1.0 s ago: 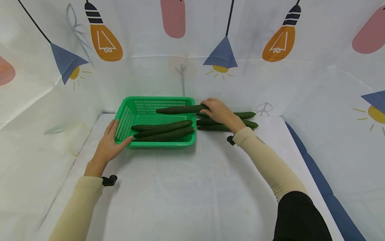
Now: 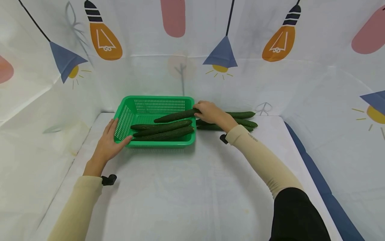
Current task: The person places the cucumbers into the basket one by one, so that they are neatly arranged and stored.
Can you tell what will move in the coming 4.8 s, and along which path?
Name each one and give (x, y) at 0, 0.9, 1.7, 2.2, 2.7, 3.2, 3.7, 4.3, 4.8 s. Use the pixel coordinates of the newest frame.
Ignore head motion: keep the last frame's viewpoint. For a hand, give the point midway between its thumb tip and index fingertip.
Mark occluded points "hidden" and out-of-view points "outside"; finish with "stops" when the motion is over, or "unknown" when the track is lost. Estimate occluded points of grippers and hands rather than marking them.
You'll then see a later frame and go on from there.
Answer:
dark green cucumber: (178, 116) (181, 115) (175, 115) (169, 113) (169, 116) (169, 117) (170, 117) (175, 116) (172, 118)
right hand: (194, 111) (197, 107) (191, 107) (186, 107) (188, 112) (187, 115) (188, 114) (190, 112) (190, 112)

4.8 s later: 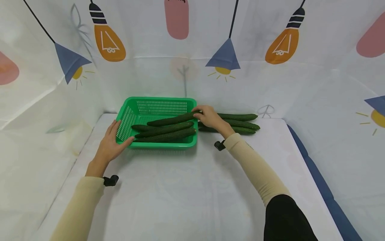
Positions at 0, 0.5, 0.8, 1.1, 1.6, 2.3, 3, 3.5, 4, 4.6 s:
lighter green cucumber: (236, 130) (236, 130) (236, 130) (236, 130) (228, 132) (228, 134) (226, 134) (226, 126) (226, 118) (226, 110)
right hand: (192, 113) (191, 116) (201, 114) (222, 119) (237, 131) (238, 133) (239, 133) (240, 126) (240, 118) (240, 112)

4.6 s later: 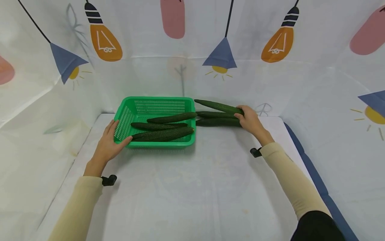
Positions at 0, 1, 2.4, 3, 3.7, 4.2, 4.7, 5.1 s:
lighter green cucumber: (221, 107) (192, 103) (164, 114) (158, 121) (162, 128) stops
right hand: (237, 110) (208, 105) (181, 113) (173, 119) (172, 125) (174, 124) (181, 119) (197, 111)

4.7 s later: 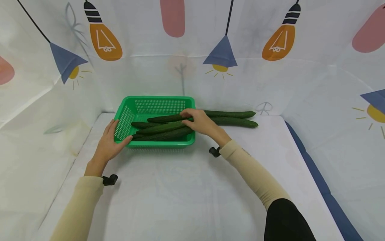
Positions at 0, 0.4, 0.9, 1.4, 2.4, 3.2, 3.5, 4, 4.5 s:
thick dark green cucumber: (227, 121) (227, 121) (227, 121) (227, 121) (228, 123) (230, 128) (231, 128) (232, 121) (231, 118)
right hand: (181, 118) (197, 111) (223, 104) (238, 110) (238, 124) (236, 129) (237, 128) (244, 121) (243, 118)

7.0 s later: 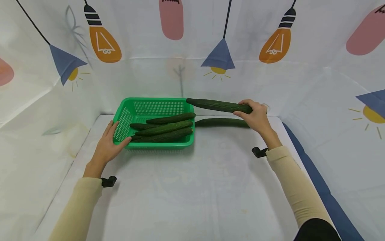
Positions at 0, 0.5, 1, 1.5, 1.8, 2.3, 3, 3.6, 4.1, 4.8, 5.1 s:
thick dark green cucumber: (226, 106) (221, 108) (214, 113) (206, 116) (202, 118) (198, 121) (193, 122) (188, 123) (184, 123) (165, 129) (164, 132)
right hand: (239, 108) (234, 110) (226, 114) (216, 116) (212, 118) (208, 121) (202, 121) (199, 122) (196, 122) (171, 128) (168, 130)

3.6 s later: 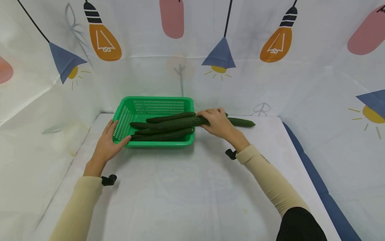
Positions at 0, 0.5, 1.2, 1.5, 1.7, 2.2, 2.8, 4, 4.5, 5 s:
thick dark green cucumber: (188, 122) (184, 122) (165, 129) (164, 131) (164, 132) stops
slender curved green cucumber: (235, 122) (235, 122) (235, 122) (235, 122) (235, 122) (235, 122) (235, 122) (235, 122) (235, 122) (224, 120)
right hand: (199, 121) (196, 121) (172, 128) (168, 129) (168, 132) (169, 136) (173, 132) (246, 120) (245, 119) (242, 124)

